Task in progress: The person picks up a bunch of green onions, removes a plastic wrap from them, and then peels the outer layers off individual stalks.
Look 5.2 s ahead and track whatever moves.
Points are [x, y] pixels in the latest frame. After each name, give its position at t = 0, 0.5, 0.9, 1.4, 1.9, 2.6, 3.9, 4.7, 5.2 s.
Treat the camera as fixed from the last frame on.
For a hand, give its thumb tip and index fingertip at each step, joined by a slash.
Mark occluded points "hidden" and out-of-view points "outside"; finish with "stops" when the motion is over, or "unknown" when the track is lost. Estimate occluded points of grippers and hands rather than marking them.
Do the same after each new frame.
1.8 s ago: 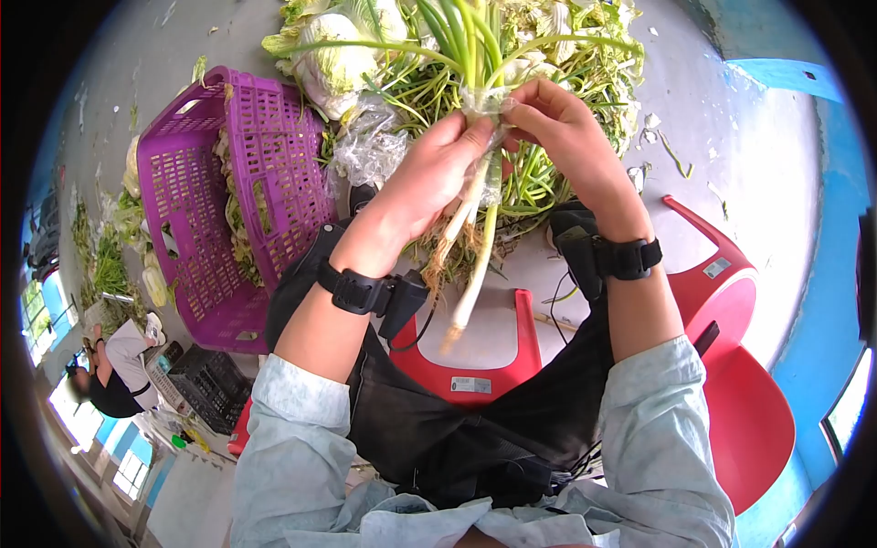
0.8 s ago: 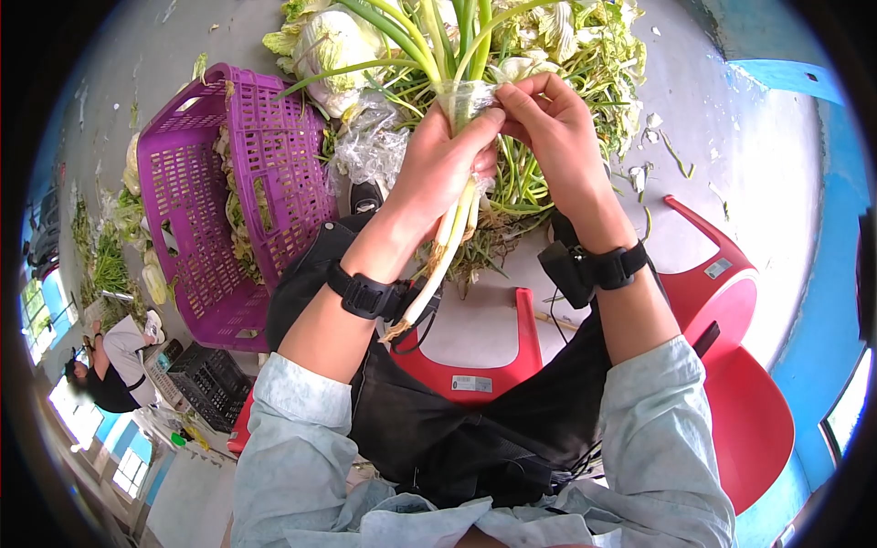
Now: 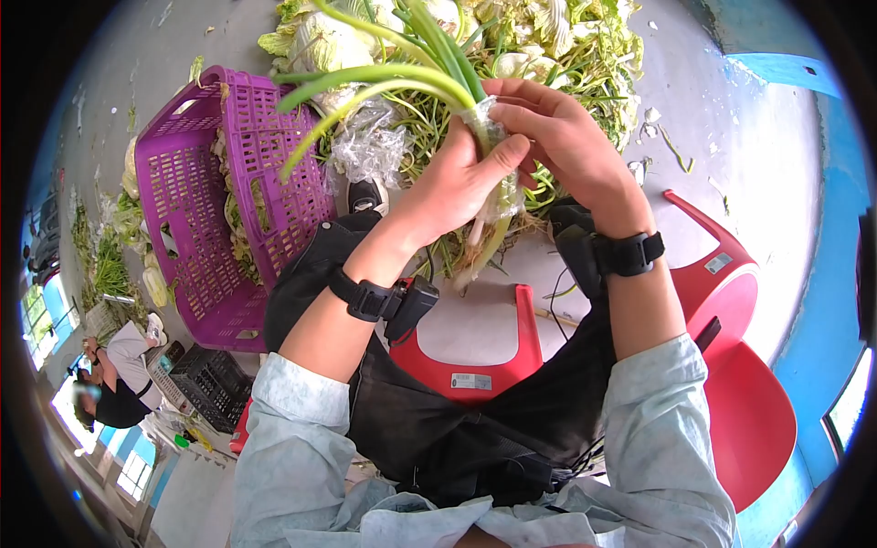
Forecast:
green onion bunch in plastic wrap: [480, 121] [443, 115] [408, 106] [389, 104] [412, 103] [453, 109] [465, 94] [433, 98] [419, 109]
left hand: [521, 134]/[525, 127] [486, 119]/[481, 130] [446, 84]/[429, 143] [405, 68]/[429, 108] [447, 78]/[439, 121] [479, 131]/[484, 130] [471, 96]/[493, 106] [457, 80]/[468, 124] [463, 88]/[444, 117]
right hand: [499, 110]/[483, 99] [493, 100]/[479, 93] [462, 150]/[455, 110] [453, 165]/[461, 146] [456, 163]/[468, 151] [466, 123]/[485, 101] [488, 103]/[497, 99] [456, 130]/[452, 107] [433, 171]/[443, 143]

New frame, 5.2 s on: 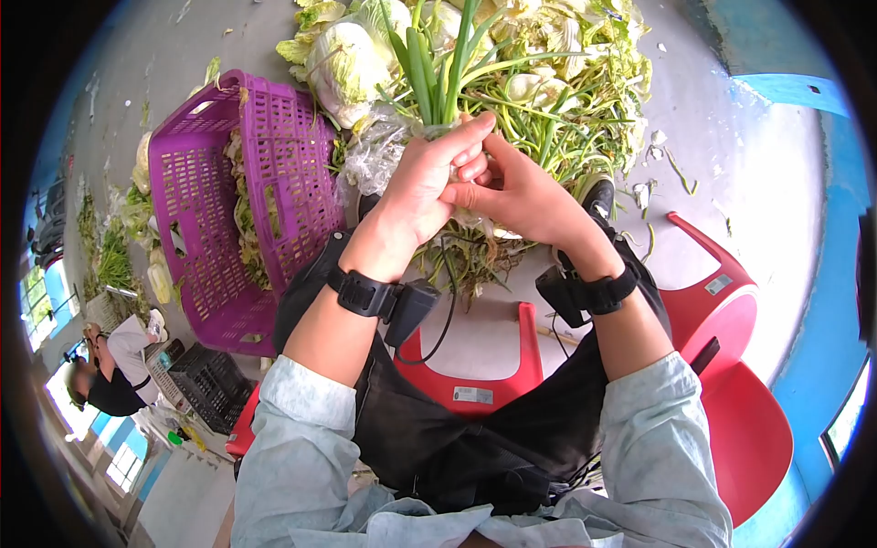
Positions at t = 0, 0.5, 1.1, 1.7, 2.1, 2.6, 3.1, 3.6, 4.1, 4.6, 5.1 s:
green onion bunch in plastic wrap: [438, 130] [435, 132] [430, 137] [414, 132] [424, 131] [414, 132] [411, 132] [427, 67] [544, 42] [537, 25] [534, 29]
left hand: [482, 113]/[462, 140] [477, 103]/[471, 127] [480, 116]/[442, 142] [470, 119]/[440, 134] [469, 110]/[448, 124] [462, 112]/[444, 131] [460, 116]/[445, 129] [436, 109]/[427, 111] [419, 56]/[420, 61] [413, 54]/[419, 56] [326, 71]/[329, 74]
right hand: [449, 191]/[459, 164] [461, 195]/[471, 160] [459, 210]/[482, 201] [450, 201]/[455, 207] [454, 206]/[472, 190] [442, 212]/[469, 198] [448, 212]/[472, 188] [460, 147]/[480, 138] [535, 82]/[556, 85] [541, 72]/[557, 64] [503, 129]/[504, 126]

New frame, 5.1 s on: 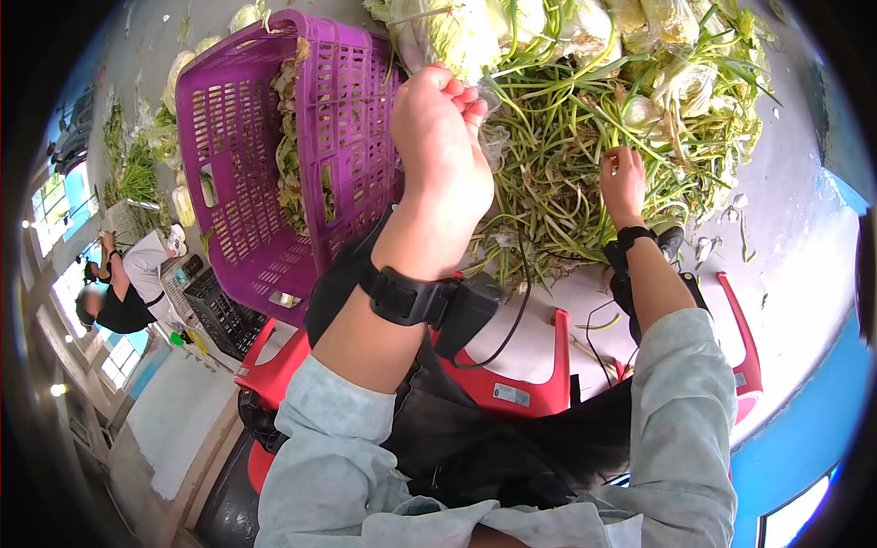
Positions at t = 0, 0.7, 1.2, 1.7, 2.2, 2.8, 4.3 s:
clear plastic sheet: hidden [485, 155] [507, 188] [595, 239] [614, 228] [569, 178] [461, 135]
left hand: [443, 68]/[447, 70] [390, 119]/[395, 134] [417, 146]/[420, 146] [595, 279]/[578, 179] [578, 224]/[583, 180] [498, 162]/[510, 145] [549, 223]/[542, 186]
right hand: [611, 160]/[612, 156] [500, 174]/[486, 157] [524, 185]/[517, 178] [625, 265]/[624, 243] [660, 270]/[679, 241] [647, 243]/[650, 225] [630, 222]/[632, 213]

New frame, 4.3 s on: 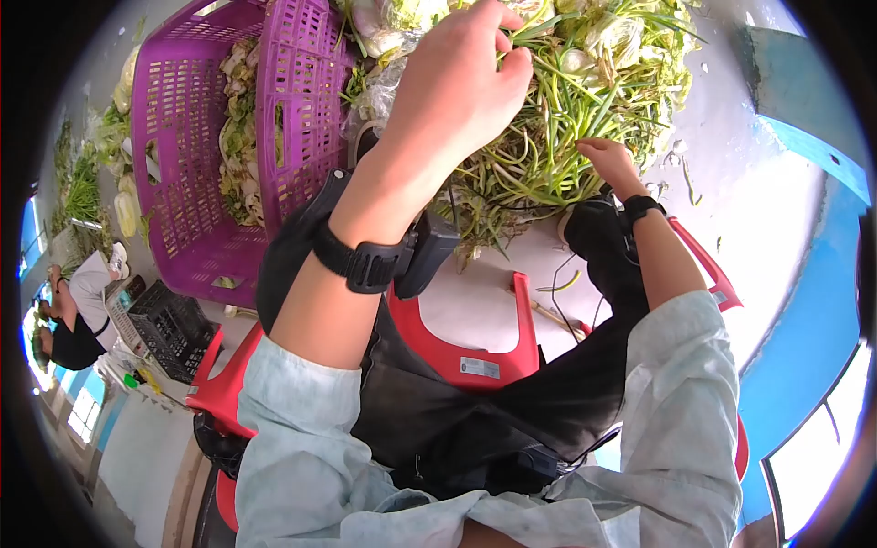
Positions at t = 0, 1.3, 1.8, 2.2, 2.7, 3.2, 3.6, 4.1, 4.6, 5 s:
loose green onion bunch: hidden [569, 95] [546, 85] [540, 73] [556, 92] [591, 136] [609, 147] [589, 152] [584, 130] [589, 142]
thin green onion stalk: hidden hidden hidden hidden [641, 133] [628, 157] [639, 164] [628, 170] [614, 157] [604, 154]
left hand: [524, 51]/[512, 30] [592, 86]/[591, 94] [579, 89]/[567, 80] [576, 78]/[565, 72] [584, 109]/[575, 85] [603, 155]/[616, 136] [616, 165]/[616, 126] [605, 176]/[614, 149] [611, 141]/[611, 126] [621, 167]/[623, 138]
right hand: [581, 148]/[580, 144] [600, 131]/[598, 119] [551, 157]/[554, 148] [546, 161]/[544, 152] [644, 139]/[637, 125] [662, 124]/[652, 113] [668, 134]/[653, 124] [660, 128]/[649, 116] [666, 121]/[656, 112] [649, 122]/[640, 107]

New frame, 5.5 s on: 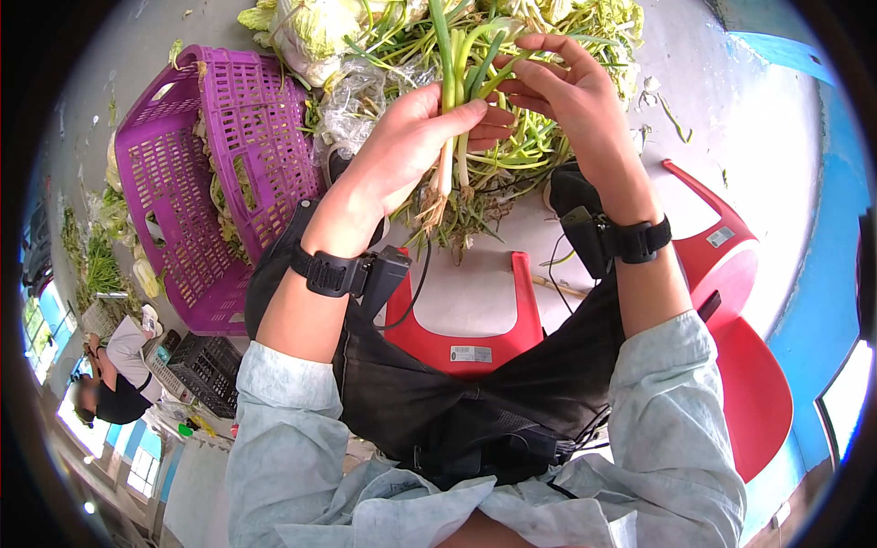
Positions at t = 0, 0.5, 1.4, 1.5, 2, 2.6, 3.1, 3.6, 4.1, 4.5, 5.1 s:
loose green onion bunch: [451, 103] [444, 100] [427, 101] [422, 101] [386, 79] [382, 76] [404, 89] [418, 78] [418, 87] [425, 85] [431, 94]
thin green onion stalk: [470, 107] [458, 103] [444, 91] [439, 87] hidden hidden hidden hidden hidden hidden hidden
thick green onion stalk: hidden hidden hidden hidden hidden [498, 87] [502, 88] [476, 61] [471, 80] [468, 72] [460, 76]
left hand: [481, 102]/[495, 93] [469, 93]/[485, 94] [460, 96]/[471, 97] [455, 91]/[465, 97] [412, 57]/[427, 70] [409, 59]/[423, 73] [428, 78]/[444, 83] [443, 70]/[457, 63] [445, 82]/[458, 62] [447, 86]/[461, 61] [461, 101]/[470, 68]
right hand: [525, 62]/[519, 49] [529, 70]/[518, 48] [521, 90]/[514, 86] [508, 110]/[505, 108] [499, 142]/[497, 135] [494, 106]/[504, 89] [515, 86]/[486, 70] [482, 79]/[471, 72] [472, 70]/[473, 60] [465, 80]/[486, 54] [476, 71]/[478, 53]

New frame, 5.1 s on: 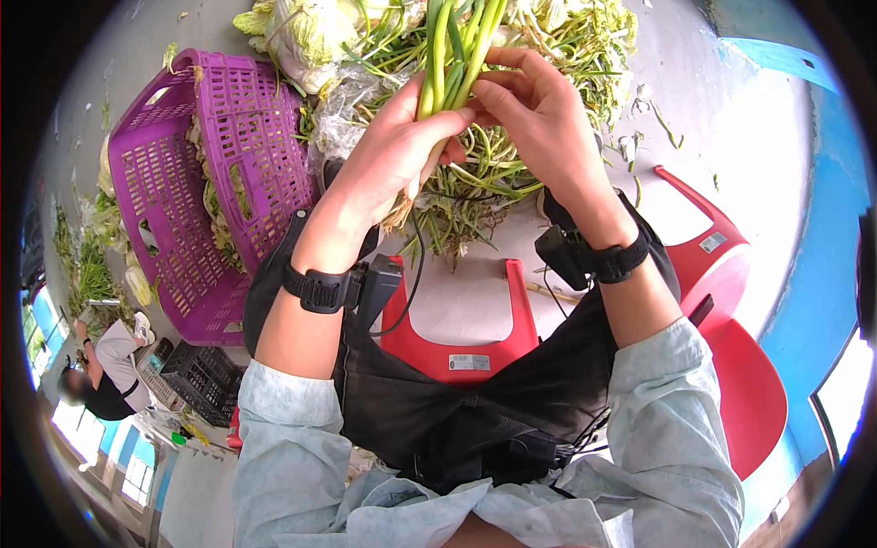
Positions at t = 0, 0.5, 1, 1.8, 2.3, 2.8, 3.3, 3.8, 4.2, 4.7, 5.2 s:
loose green onion bunch: [436, 107] [436, 108] [436, 114] [399, 100] [376, 92] [379, 98] [379, 92] [389, 86] [360, 88] [374, 85] [391, 86]
short green onion stalk: hidden hidden hidden hidden hidden hidden [505, 21] [399, 75] [382, 87] [395, 84] [410, 89]
left hand: [467, 115]/[474, 81] [474, 100]/[478, 97] [480, 117]/[479, 121] [445, 72]/[436, 116] [423, 61]/[419, 105] [429, 70]/[422, 113] [415, 64]/[430, 85] [411, 59]/[430, 65] [365, 55]/[380, 50] [395, 59]/[408, 50] [414, 64]/[432, 46]
right hand: [481, 85]/[482, 66] [479, 93]/[479, 78] [492, 81]/[487, 73] [513, 86]/[523, 93] [518, 144]/[525, 138] [504, 138]/[509, 143] [509, 84]/[511, 81] [442, 131]/[438, 116] [459, 139]/[452, 125] [452, 136]/[450, 119] [440, 148]/[442, 132]

